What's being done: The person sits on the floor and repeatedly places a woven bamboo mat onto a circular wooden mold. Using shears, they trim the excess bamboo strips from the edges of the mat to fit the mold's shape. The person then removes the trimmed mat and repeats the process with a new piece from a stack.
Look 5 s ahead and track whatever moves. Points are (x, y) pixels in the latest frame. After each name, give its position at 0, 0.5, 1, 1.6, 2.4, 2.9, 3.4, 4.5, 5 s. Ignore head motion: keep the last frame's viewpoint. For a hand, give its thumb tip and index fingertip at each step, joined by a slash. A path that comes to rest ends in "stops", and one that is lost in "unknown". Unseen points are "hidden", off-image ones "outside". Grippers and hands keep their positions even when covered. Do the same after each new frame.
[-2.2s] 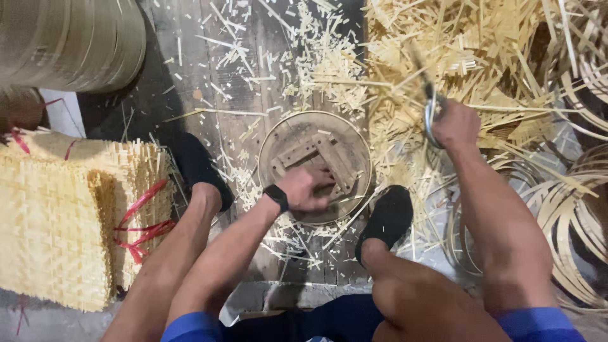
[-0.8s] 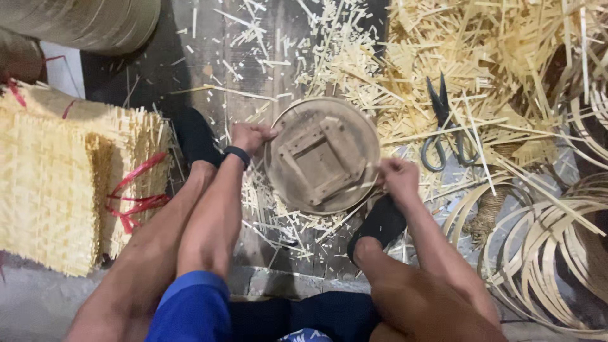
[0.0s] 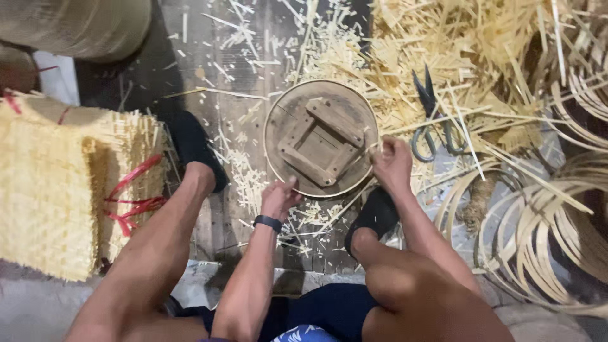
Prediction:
round wooden mold: (321, 139) (343, 116) (355, 142) (334, 132) (309, 120) stops
round woven bamboo tray: (321, 139) (338, 107) (265, 86) (320, 112) hidden hidden hidden hidden hidden
square woven bamboo mat: (36, 198) (36, 198) (36, 198) (36, 198) (36, 198) (36, 198) (36, 198) (43, 188) outside
left hand: (292, 179)/(287, 187) (311, 158)/(298, 135) (185, 85)/(193, 84) (369, 151)/(357, 135) unknown
right hand: (370, 151)/(378, 143) (340, 144)/(342, 129) (381, 153)/(367, 140) (368, 185)/(371, 187) (369, 176)/(370, 172) (367, 171)/(366, 170) (367, 169)/(367, 167) (372, 170)/(373, 168) (376, 169)/(376, 168)

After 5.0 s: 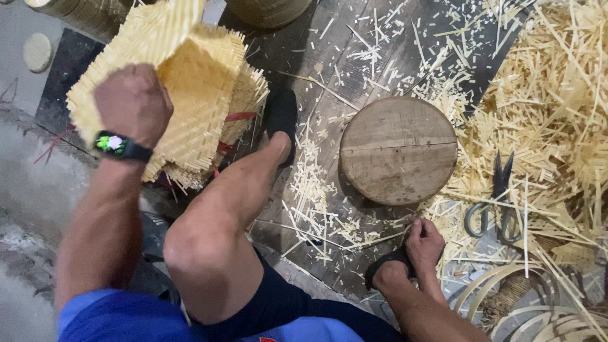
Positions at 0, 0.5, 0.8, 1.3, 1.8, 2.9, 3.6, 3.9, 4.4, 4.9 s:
square woven bamboo mat: (161, 48) (399, 171) (392, 166) (394, 156) (416, 154) (381, 151) (401, 158) stops
square woven bamboo mat: (157, 105) (192, 100) stops
thin bamboo hoop: hidden hidden hidden hidden hidden hidden hidden outside (521, 163) (456, 169)
left hand: (154, 77)/(151, 89) (355, 227)/(363, 214) (339, 153)/(332, 148) (339, 150)/(329, 144) (362, 176)/(361, 169) (326, 141)/(311, 118) (348, 120)/(329, 95) (354, 110)/(336, 87) (404, 87)/(429, 101) (371, 103)/(365, 126)
right hand: (417, 221)/(416, 219) (448, 208)/(444, 206) (429, 202)/(433, 204) (376, 187)/(390, 165) (370, 190)/(385, 167) outside outside outside outside outside/(589, 207)

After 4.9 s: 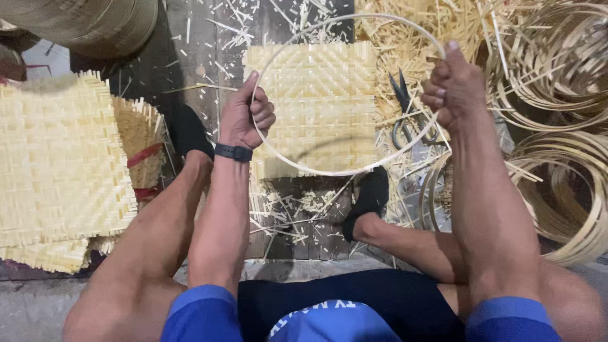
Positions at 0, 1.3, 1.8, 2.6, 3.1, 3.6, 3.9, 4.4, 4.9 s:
square woven bamboo mat: (312, 109) (312, 109) (312, 109) (312, 109) (311, 110) (302, 111) (305, 111) (306, 121) (304, 114)
thin bamboo hoop: (349, 94) (305, 120) (305, 123) (305, 123) (312, 115) (302, 118) (303, 118) (306, 126) (304, 121)
left hand: (252, 74)/(259, 97) (254, 130)/(248, 121) (255, 131)/(247, 130) (255, 133)/(249, 133) (296, 67)/(292, 69) (290, 67)/(286, 72) (293, 68)/(287, 79) (292, 72)/(286, 82) (261, 70)/(245, 62)
right hand: (455, 41)/(448, 72) (358, 122)/(359, 118) (358, 120)/(360, 117) (358, 123)/(357, 122) (285, 174)/(285, 144) (310, 68)/(310, 62) (315, 59)/(314, 64) (338, 75)/(340, 93) (269, 68)/(280, 83)

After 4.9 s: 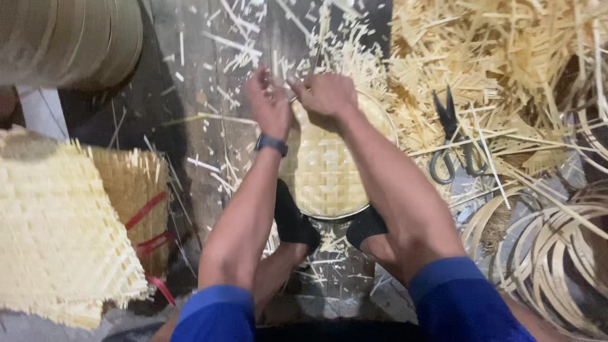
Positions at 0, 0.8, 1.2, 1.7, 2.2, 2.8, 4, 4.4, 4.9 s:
large metal shears: (452, 136) (452, 136) (452, 136) (452, 136) (452, 136) (452, 136) (438, 148) (477, 222) (553, 43)
round wooden mold: hidden hidden hidden hidden (349, 127) (352, 150) (339, 170) (340, 162) (342, 164)
square woven bamboo mat: (334, 152) (330, 142) (338, 139) (346, 125) (350, 114) (356, 149) (341, 169) stops
thin bamboo hoop: (334, 150) (329, 143) (338, 140) (346, 127) (349, 124) (353, 152) (339, 171) (340, 163) (341, 165)
left hand: (280, 83)/(260, 71) (262, 107)/(269, 120) (270, 110)/(255, 112) (274, 125)/(272, 128) (246, 128)/(263, 138) (327, 144)/(298, 131) (376, 173)/(353, 131) (375, 176)/(359, 141) (373, 182)/(358, 147)
right hand: (290, 87)/(305, 100) (297, 210)/(294, 176) (311, 206)/(306, 181) (426, 173)/(436, 152) (478, 119)/(451, 112) (375, 148)/(384, 116) (437, 178)/(449, 167) (483, 237)/(499, 238) (552, 64)/(565, 69)

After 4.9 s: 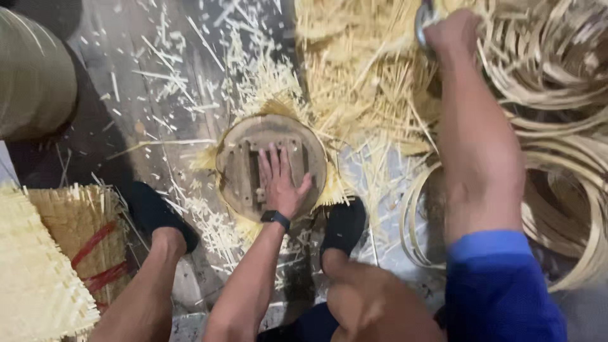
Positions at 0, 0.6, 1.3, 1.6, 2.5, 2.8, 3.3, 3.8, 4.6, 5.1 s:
large metal shears: (425, 21) (409, 80) (346, 153) (348, 145) (338, 140) (341, 142) (346, 154) (349, 140) (338, 131) (340, 135)
pile of bamboo offcuts: (371, 57) (379, 51) (334, 77) stops
left hand: (307, 177)/(281, 148) (310, 180)/(284, 151) (307, 187)/(292, 150) (308, 187)/(294, 150) (314, 167)/(275, 156) (316, 181)/(284, 157) (314, 184)/(283, 160) (314, 195)/(290, 163) (294, 215)/(292, 177) (306, 181)/(266, 151)
right hand: (427, 37)/(442, 39) (408, 79)/(422, 90) (347, 168)/(363, 152) (344, 156)/(363, 146) (341, 150)/(363, 141) (340, 154)/(358, 145) (346, 167)/(366, 167) (348, 155)/(371, 149) (349, 138)/(362, 133) (344, 137)/(358, 140)

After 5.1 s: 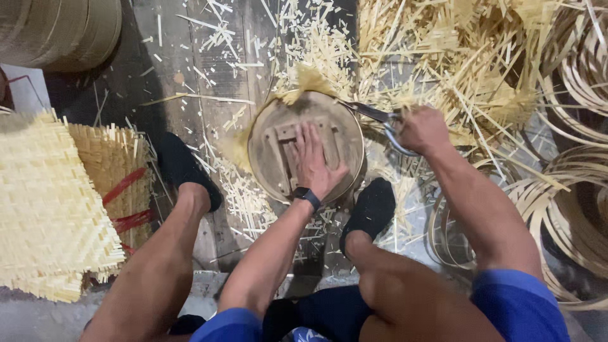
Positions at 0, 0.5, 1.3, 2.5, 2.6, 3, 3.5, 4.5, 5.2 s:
large metal shears: (388, 119) (387, 121) (405, 119) (374, 120) (370, 116) (360, 108) (354, 104) (477, 62) (423, 105)
round wooden mold: (306, 147) (307, 149) (301, 149) (305, 152) (304, 151) (307, 152) (309, 154) (309, 157) (312, 161)
square woven bamboo mat: (306, 147) (307, 149) (301, 149) (305, 152) (304, 151) (307, 152) (309, 154) (309, 157) (312, 161)
thin bamboo hoop: (306, 148) (307, 150) (301, 150) (305, 152) (304, 151) (307, 152) (309, 154) (309, 157) (312, 161)
pile of bamboo offcuts: (447, 52) (447, 52) (447, 52) (447, 52) (447, 52) (447, 52) (447, 52) (460, 47) (460, 60)
left hand: (344, 161)/(312, 122) (334, 179)/(323, 131) (313, 199)/(326, 154) (335, 179)/(318, 142) (335, 179)/(317, 142) (331, 188)/(324, 147) (316, 197)/(324, 156) (320, 177)/(329, 167) (321, 109)/(319, 101)
right hand: (393, 122)/(407, 127) (393, 127)/(409, 126) (413, 132)/(414, 134) (389, 121)/(396, 120) (396, 111)/(392, 111) (381, 116)/(382, 110) (386, 114)/(391, 109) (456, 82)/(469, 78) (356, 148)/(362, 150)

